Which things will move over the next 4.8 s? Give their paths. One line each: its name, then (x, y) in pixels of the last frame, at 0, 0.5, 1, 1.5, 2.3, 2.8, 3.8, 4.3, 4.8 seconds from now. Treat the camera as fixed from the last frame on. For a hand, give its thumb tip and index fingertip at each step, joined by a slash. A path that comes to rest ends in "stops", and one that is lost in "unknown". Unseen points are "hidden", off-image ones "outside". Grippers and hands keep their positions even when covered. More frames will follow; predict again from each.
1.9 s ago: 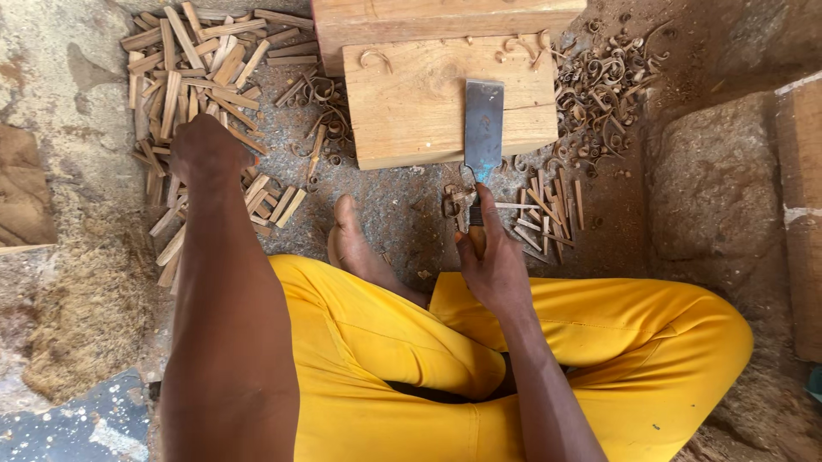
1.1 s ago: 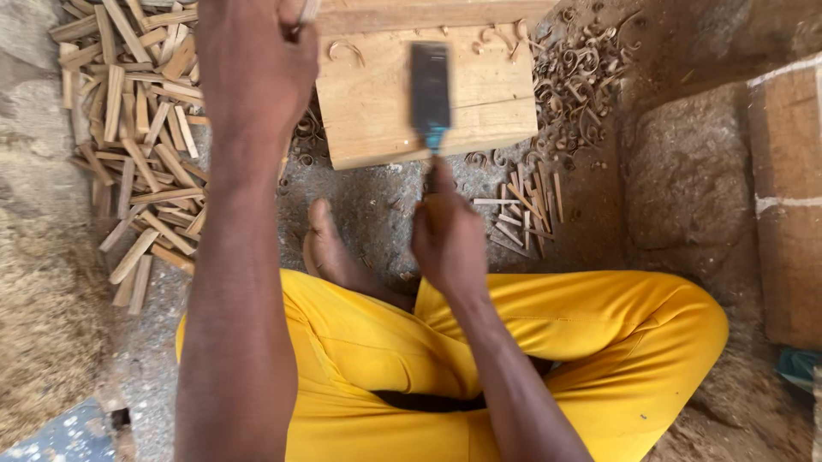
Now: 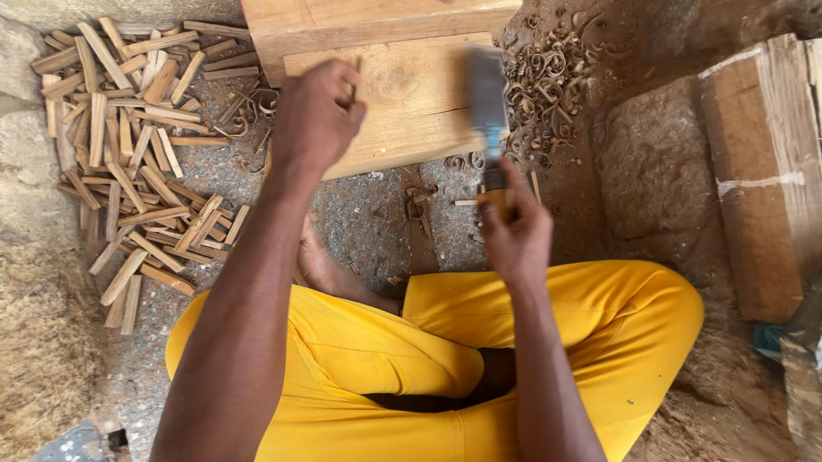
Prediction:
wide flat chisel with blue neck: (491, 128) (444, 138) (441, 140) (442, 140) (440, 142) (441, 140) (443, 138) (443, 142) (430, 181)
thin wooden stick: (355, 80) (368, 88) (369, 85) (367, 84) (345, 93) (371, 106) (381, 76) stops
left hand: (361, 102)/(356, 83) (371, 129)/(366, 71) (366, 128)/(366, 81) (343, 123)/(371, 79) (363, 92)/(350, 80) (374, 135)/(386, 107) (393, 116)/(390, 98) (376, 111)/(380, 88) (346, 114)/(378, 97)
right hand: (484, 199)/(502, 160) (448, 211)/(458, 168) (445, 212)/(455, 169) (444, 212)/(454, 169) (443, 212)/(453, 169) (442, 211)/(453, 168) (447, 209)/(454, 164) (446, 210)/(454, 166) (440, 245)/(445, 206)

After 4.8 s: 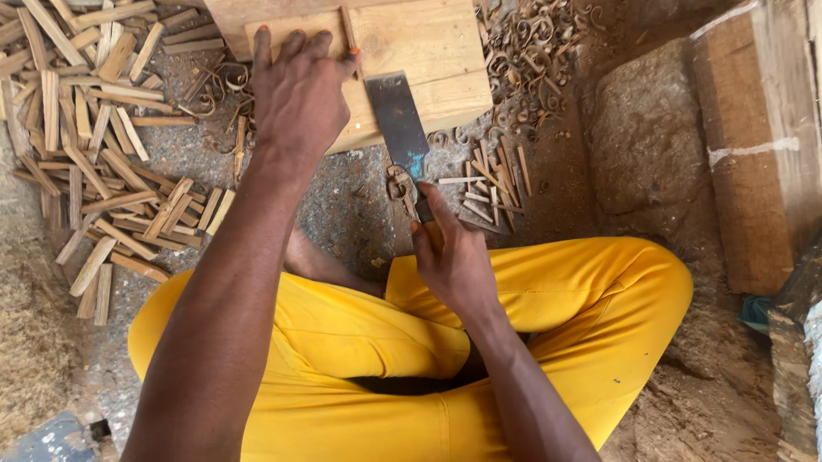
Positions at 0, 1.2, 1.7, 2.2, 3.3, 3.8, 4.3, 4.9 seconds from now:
wide flat chisel with blue neck: (411, 157) (412, 156) (411, 156) (411, 154) (412, 153) (417, 155) (399, 158) (394, 158)
left hand: (319, 86)/(353, 66) (336, 82)/(347, 59) (310, 76)/(346, 58) (328, 76)/(341, 52) (341, 86)/(336, 66) (347, 84)/(354, 68) (329, 89)/(353, 68) (341, 88)/(352, 65)
right hand: (424, 225)/(428, 182) (423, 229)/(427, 183) (420, 228)/(424, 183) (421, 229)/(423, 184) (422, 227)/(426, 182) (424, 225)/(430, 180) (410, 233)/(414, 188) (405, 232)/(409, 189)

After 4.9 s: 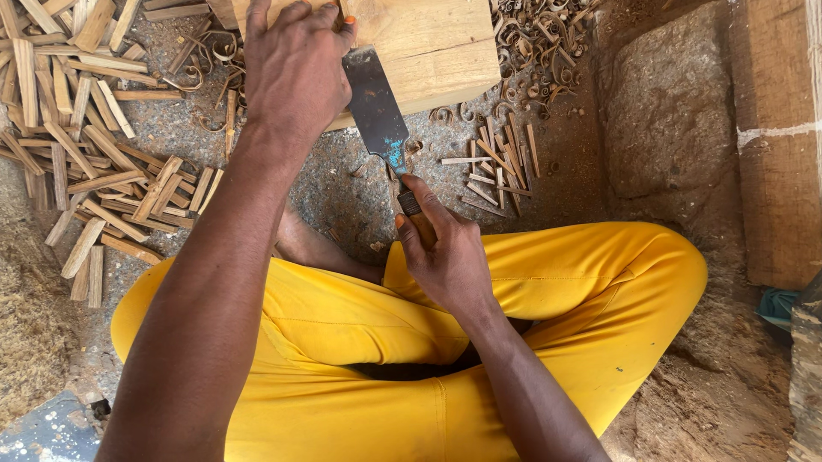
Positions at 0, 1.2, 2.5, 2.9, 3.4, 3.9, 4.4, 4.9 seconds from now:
wide flat chisel with blue neck: (389, 141) (397, 146) (378, 139) (340, 53) (438, 74) (417, 140) (392, 115) (365, 66)
thin wooden stick: (344, 14) (331, 14) (331, 14) (331, 14) (331, 14) (338, 12) (330, 2) outside
left hand: (333, 61)/(345, 35) (352, 100)/(356, 63) (401, 164)/(389, 122) (375, 106)/(368, 92) (296, 57)/(307, 5) (315, 71)/(346, 22) (319, 66)/(343, 17) (329, 77)/(327, 6)
right hand: (401, 223)/(406, 176) (415, 212)/(419, 175) (404, 242)/(409, 241) (384, 189)/(391, 174) (432, 158)/(455, 113) (423, 217)/(437, 178) (406, 192)/(406, 148) (379, 141)/(381, 99)

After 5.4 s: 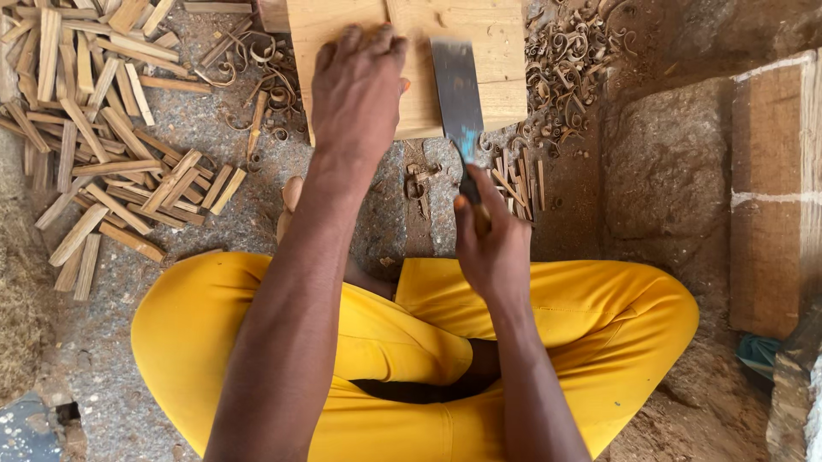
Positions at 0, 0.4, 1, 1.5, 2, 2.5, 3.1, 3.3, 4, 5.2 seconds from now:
wide flat chisel with blue neck: (465, 131) (475, 133) (459, 157) (448, 153) stops
thin wooden stick: (388, 15) (401, 19) (412, 43) (412, 44) (410, 45) stops
left hand: (393, 83)/(397, 43) (388, 79)/(407, 42) (369, 77)/(404, 44) (376, 81)/(404, 39) (385, 86)/(402, 38) (384, 88)/(401, 37) (385, 85)/(404, 35) (383, 83)/(404, 33) (383, 83)/(406, 35) (389, 76)/(404, 36)
right hand: (463, 197)/(473, 167) (465, 202)/(480, 171) (459, 229)/(470, 196) (452, 226)/(460, 191) (448, 225)/(456, 189) (447, 226)/(455, 193) (447, 226)/(456, 192) (448, 227)/(456, 194) (449, 224)/(457, 191) (452, 222)/(458, 191)

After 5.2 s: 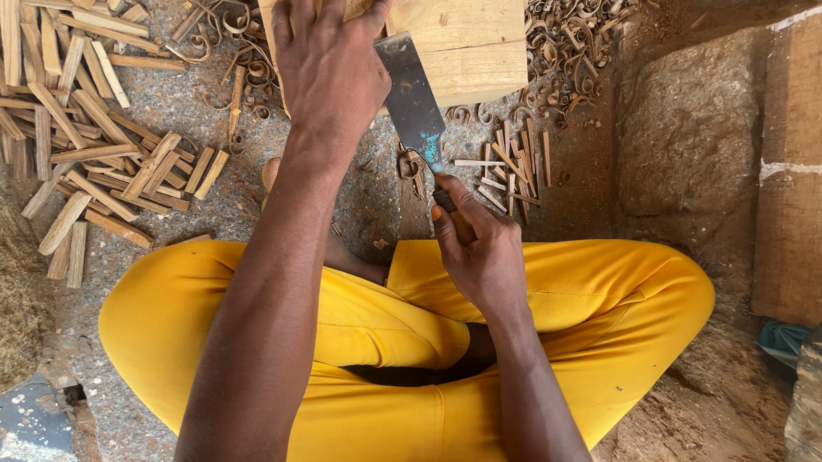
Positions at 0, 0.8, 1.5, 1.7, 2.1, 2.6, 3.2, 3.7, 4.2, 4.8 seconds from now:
wide flat chisel with blue neck: (425, 133) (431, 129) (424, 136) (427, 132) (426, 134) (426, 132) (406, 92) (391, 61) (357, 6) (466, 76)
thin wooden stick: (387, 15) (386, 16) (386, 17) (385, 16) (386, 17) (386, 17) (383, 5) hidden hidden outside
left hand: (367, 46)/outside (366, 47)/outside (369, 53)/outside (373, 44)/outside (371, 46)/outside (367, 44)/outside (397, 113)/(399, 91) (408, 81)/(404, 41) (391, 59)/(380, 17) (383, 38)/(389, 9)
right hand: (437, 210)/(443, 175) (445, 204)/(451, 168) (438, 208)/(442, 175) (439, 207)/(444, 174) (439, 206)/(444, 175) (439, 206)/(444, 174) (426, 201)/(434, 171) (406, 165)/(409, 167) (383, 138)/(388, 143) (464, 158)/(477, 123)

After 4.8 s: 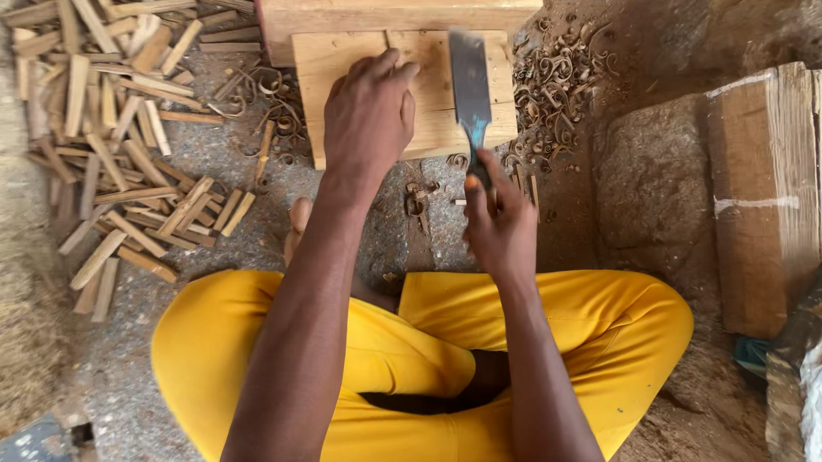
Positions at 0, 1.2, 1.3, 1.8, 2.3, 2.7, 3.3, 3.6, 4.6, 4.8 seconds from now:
wide flat chisel with blue neck: (474, 118) (474, 137) (464, 140) (459, 174) (448, 173) (438, 169) (429, 141) (409, 109) (444, 170) (441, 170)
thin wooden stick: (388, 49) (392, 51) (393, 52) (393, 54) (398, 63) (396, 62) (396, 51) (396, 56) (396, 68) (394, 68)
left hand: (406, 87)/(411, 66) (390, 99)/(395, 73) (386, 99)/(394, 74) (390, 95)/(395, 72) (370, 107)/(398, 81) (381, 110)/(396, 78) (393, 133)/(410, 105) (392, 129)/(399, 96) (371, 99)/(393, 63) (373, 96)/(392, 60)
right hand: (472, 184)/(482, 156) (474, 198)/(482, 175) (467, 202)/(476, 178) (457, 241)/(468, 206) (453, 239)/(463, 207) (448, 235)/(455, 202) (434, 203)/(436, 172) (411, 172)/(416, 139) (449, 236)/(456, 203) (446, 234)/(452, 203)

